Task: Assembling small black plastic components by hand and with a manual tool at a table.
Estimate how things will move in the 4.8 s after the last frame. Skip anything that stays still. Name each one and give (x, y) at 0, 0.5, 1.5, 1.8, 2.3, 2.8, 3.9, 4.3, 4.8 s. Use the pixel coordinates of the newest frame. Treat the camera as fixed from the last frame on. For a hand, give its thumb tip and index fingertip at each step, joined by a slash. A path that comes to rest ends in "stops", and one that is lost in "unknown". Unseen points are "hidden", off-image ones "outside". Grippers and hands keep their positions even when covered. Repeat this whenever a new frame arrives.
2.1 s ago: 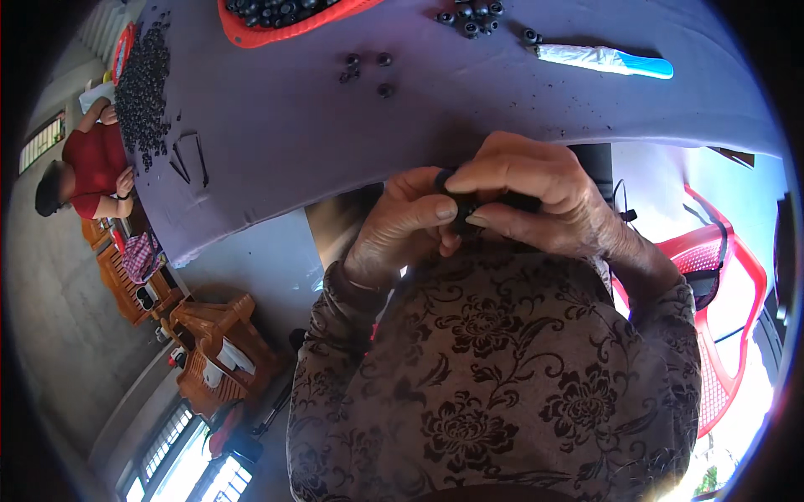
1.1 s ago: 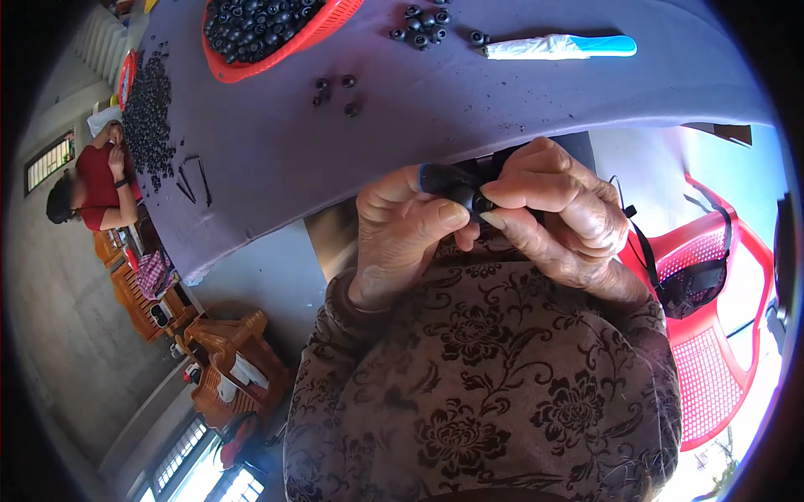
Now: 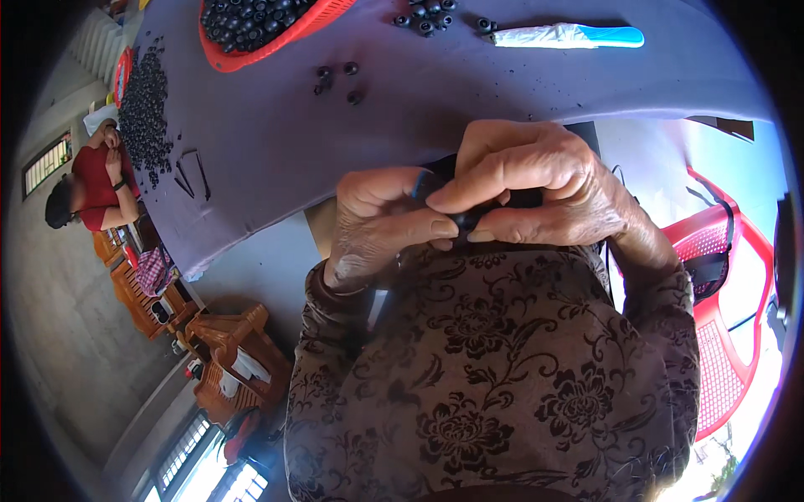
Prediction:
blue-handled knife wrapped in white tape: (567, 36) (567, 36) (567, 36) (567, 36) (560, 63) (513, 189) (495, 167) (480, 162) (524, 127)
round black plastic component: (464, 223) (465, 271) (465, 155) (446, 133) (433, 116) (462, 159) (449, 159) (441, 154) (452, 132)
left hand: (450, 224)/(452, 196) (462, 267)/(468, 254) (452, 150)/(478, 149) (429, 134)/(443, 119) (414, 120)/(433, 99) (442, 165)/(451, 129) (463, 176)/(435, 126) (457, 171)/(435, 135) (450, 145)/(452, 115)
right hand: (476, 235)/(443, 199) (477, 278)/(462, 262) (469, 174)/(474, 140) (539, 76)/(528, 28) (558, 81)/(551, 49) (514, 211)/(494, 150) (493, 198)/(483, 135) (485, 185)/(478, 129) (494, 155)/(485, 106)

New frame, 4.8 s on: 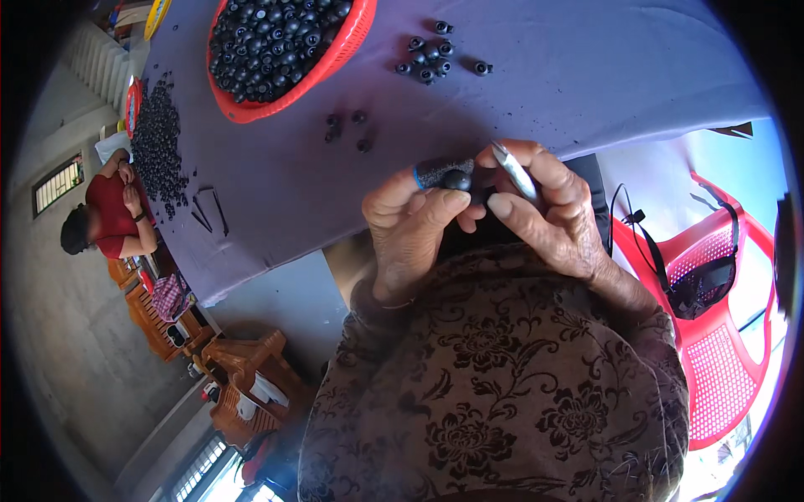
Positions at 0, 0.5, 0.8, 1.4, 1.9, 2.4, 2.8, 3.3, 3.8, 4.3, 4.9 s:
blue-handled knife wrapped in white tape: (521, 179) (526, 199) (541, 210) (499, 228) (508, 182) (500, 205) (477, 216) (462, 230) (480, 214) (524, 224) (541, 228)
round black plastic component: (456, 182) (487, 217) (469, 208) (457, 206) (463, 178) (472, 229) (461, 230) (455, 232) (456, 212) (479, 231) (479, 207)
left hand: (456, 194)/(456, 166) (480, 225)/(484, 203) (462, 219)/(472, 191) (456, 219)/(449, 183) (456, 191)/(466, 168) (456, 225)/(479, 218) (445, 225)/(469, 224) (432, 215)/(465, 221) (438, 200)/(463, 202) (471, 230)/(492, 223) (460, 204)/(476, 189)
right hand: (496, 203)/(486, 156) (493, 206)/(474, 185) (529, 220)/(507, 158) (500, 224)/(491, 179) (496, 192)/(481, 150) (477, 227)/(467, 213) (459, 235)/(459, 222) (459, 241)/(449, 223) (457, 222)/(460, 195) (485, 245)/(486, 227) (534, 237)/(517, 190)

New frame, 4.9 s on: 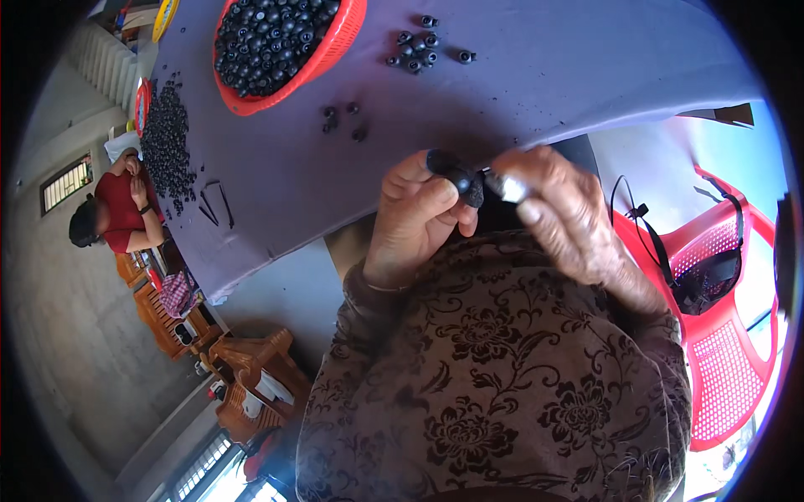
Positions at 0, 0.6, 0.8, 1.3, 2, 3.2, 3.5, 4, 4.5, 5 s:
blue-handled knife wrapped in white tape: (510, 190) (498, 198) (497, 200) (493, 195) (489, 190) (484, 187) (486, 177) (480, 182) (504, 157) (472, 143)
round black plastic component: (461, 184) (469, 180) (468, 183) (467, 181) (462, 173) (457, 172) (457, 164) (455, 171) (473, 186) (466, 188)
left hand: (442, 182)/(458, 166) (455, 192)/(470, 159) (457, 191)/(470, 166) (457, 191)/(464, 162) (458, 185)/(458, 154) (454, 184)/(457, 158) (450, 176)/(459, 154) (444, 177)/(456, 154) (463, 186)/(477, 168) (460, 187)/(465, 165)
right hand: (515, 210)/(499, 166) (502, 211)/(495, 157) (502, 212)/(495, 158) (501, 208)/(493, 155) (498, 199)/(492, 147) (497, 191)/(487, 142) (497, 190)/(486, 140) (499, 186)/(484, 139) (472, 171)/(455, 144) (451, 155)/(448, 163)

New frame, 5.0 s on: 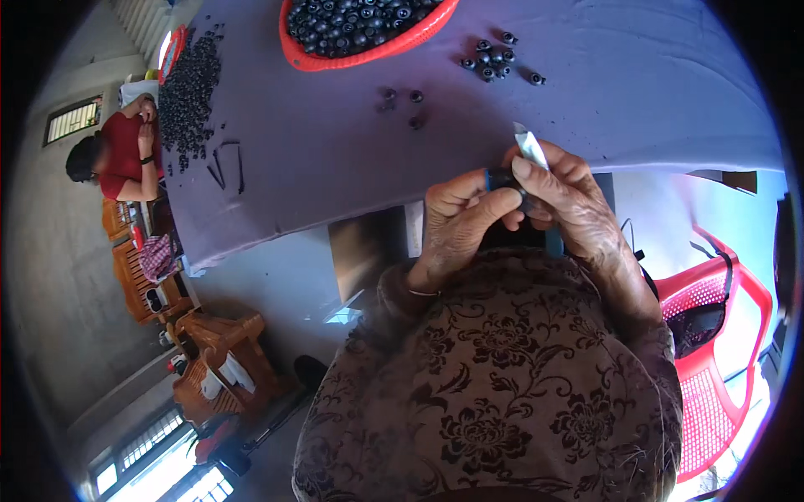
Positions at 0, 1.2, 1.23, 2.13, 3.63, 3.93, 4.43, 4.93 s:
blue-handled knife wrapped in white tape: (535, 157) (494, 174) (492, 168) (579, 117) (602, 92) stops
round black plastic component: (518, 197) (475, 176) (474, 172) (346, 118) (340, 131) stops
round black plastic component: (416, 97) (416, 97) (416, 97) (416, 97) hidden hidden (439, 94) hidden
round black plastic component: (389, 94) (389, 94) (389, 94) (389, 94) hidden hidden (420, 87) (405, 82)
left hand: (511, 195)/(519, 176) (471, 187)/(476, 169) (464, 182)/(467, 166) (377, 125)/(354, 123) (434, 138)/(408, 130) (430, 134)/(400, 124) (446, 112)/(428, 101) (447, 107)/(405, 90)
right hand: (518, 162)/(506, 170) (514, 190)/(507, 152) (514, 185)/(508, 149) (569, 112)/(564, 89) (565, 104)/(563, 77) (565, 104)/(565, 76) (573, 95)/(569, 69) (576, 96)/(569, 68)

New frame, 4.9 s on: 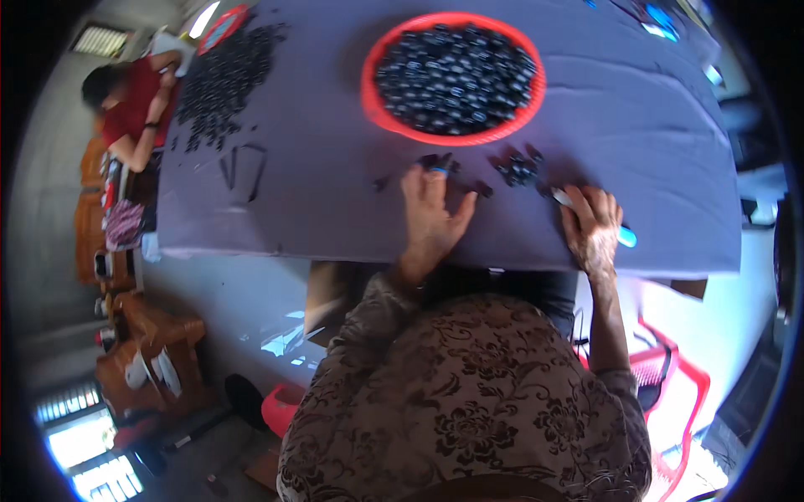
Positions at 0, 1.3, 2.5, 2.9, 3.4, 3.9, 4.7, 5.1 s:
blue-handled knife wrapped in white tape: (594, 217) (612, 225) (594, 222) stops
round black plastic component: (452, 167) (484, 179) stops
left hand: (470, 194)/(445, 170) (503, 204)/(488, 180) (417, 242)/(399, 230) (243, 201)/(235, 198) (210, 164)/(207, 164) (208, 164)/(205, 173) (464, 274)/(474, 277) (489, 260)/(496, 270)
right hand: (570, 210)/(572, 188) (550, 208)/(553, 189) (556, 202)/(554, 182) (578, 194)/(590, 168) (640, 189)/(652, 173) (657, 200)/(667, 182) (485, 286)/(480, 269) (503, 277)/(505, 264)

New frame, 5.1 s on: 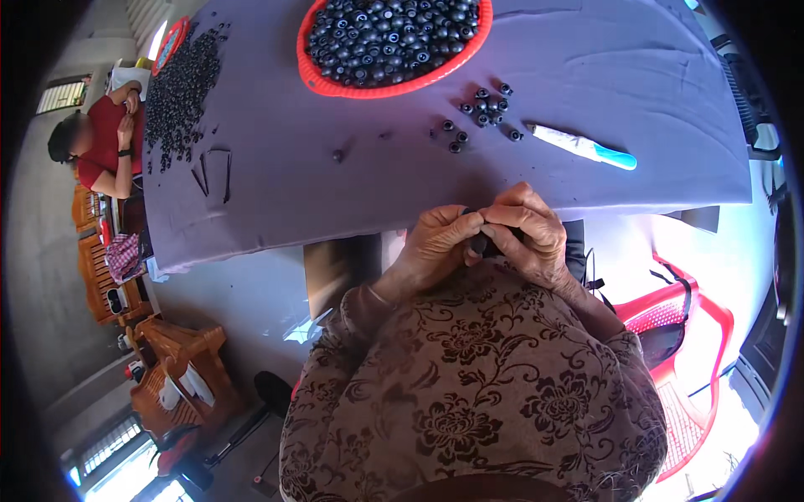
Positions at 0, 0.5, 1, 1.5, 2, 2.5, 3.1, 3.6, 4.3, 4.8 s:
round black plastic component: (455, 148) (455, 148) (452, 152) (449, 175) (469, 187) hidden hidden (492, 202) (491, 230) (451, 243)
left hand: (470, 212)/(480, 222) (458, 165)/(443, 159) (456, 157)/(441, 149) (435, 179)/(440, 164) (449, 185)/(457, 166) (468, 203)/(482, 184) (465, 211)/(469, 202) (478, 196)/(484, 186) (483, 223)/(489, 214) (440, 245)/(451, 229)
right hand: (488, 228)/(486, 214) (527, 181)/(529, 171) (522, 175)/(523, 168) (525, 179)/(528, 168) (509, 190)/(509, 179) (487, 208)/(491, 199) (486, 213)/(490, 209) (499, 213)/(503, 202) (491, 243)/(506, 221) (458, 162)/(454, 150)

